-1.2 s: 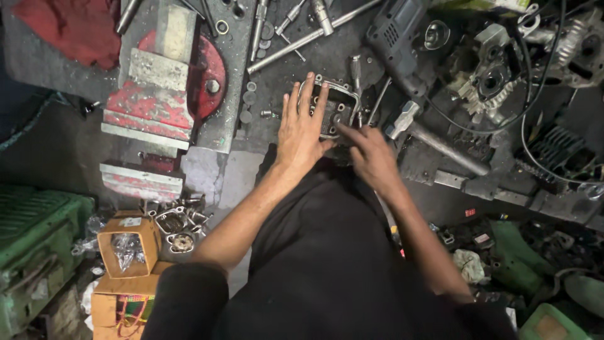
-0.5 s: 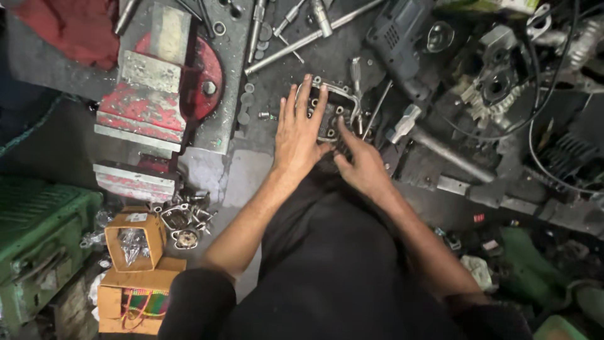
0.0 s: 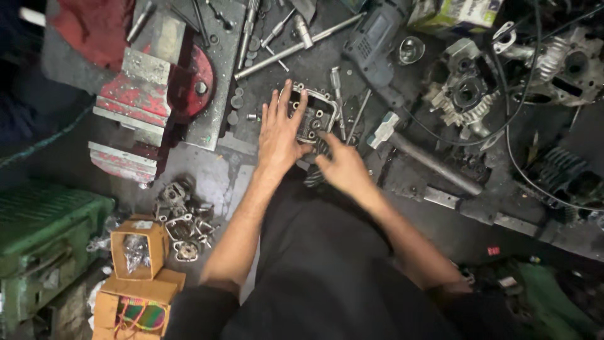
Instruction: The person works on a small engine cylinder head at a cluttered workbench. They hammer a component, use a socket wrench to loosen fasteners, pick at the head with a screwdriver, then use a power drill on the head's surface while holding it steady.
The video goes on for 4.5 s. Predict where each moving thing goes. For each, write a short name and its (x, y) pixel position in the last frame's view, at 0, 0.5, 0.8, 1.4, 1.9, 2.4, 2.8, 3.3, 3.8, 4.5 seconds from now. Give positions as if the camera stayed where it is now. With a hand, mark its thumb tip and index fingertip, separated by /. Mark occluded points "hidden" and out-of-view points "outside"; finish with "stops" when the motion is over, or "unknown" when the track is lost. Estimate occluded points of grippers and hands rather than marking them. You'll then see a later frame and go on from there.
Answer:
silver steel reamer tool: (338, 101) (338, 101) (338, 101) (338, 101) (338, 101) (338, 101) (353, 94) (194, 200) (251, 325) outside
left hand: (311, 153)/(305, 90) (302, 154)/(306, 86) (305, 151)/(327, 87) (315, 131)/(271, 88) (315, 130)/(265, 92) (292, 135)/(276, 110) (271, 157)/(265, 141) (176, 202)/(210, 164) outside/(218, 294) outside
right hand: (322, 154)/(321, 128) (377, 177)/(367, 149) outside (467, 168)/(472, 147) (392, 194)/(377, 178) (337, 135)/(353, 117) (359, 111)/(361, 114) (291, 185)/(278, 161) (287, 220)/(278, 218) outside

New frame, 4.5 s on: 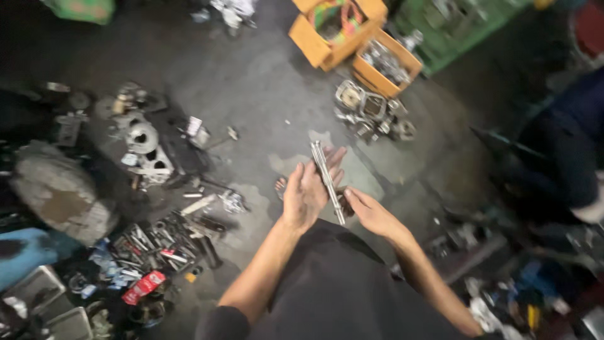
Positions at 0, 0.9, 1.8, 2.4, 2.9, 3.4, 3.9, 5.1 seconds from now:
silver steel reamer tool: (327, 182) outside outside outside outside hidden hidden outside
left hand: (300, 161)/(332, 146) outside outside outside outside outside outside outside
right hand: (347, 194)/(336, 195) (343, 59)/(344, 69) outside outside outside outside outside outside

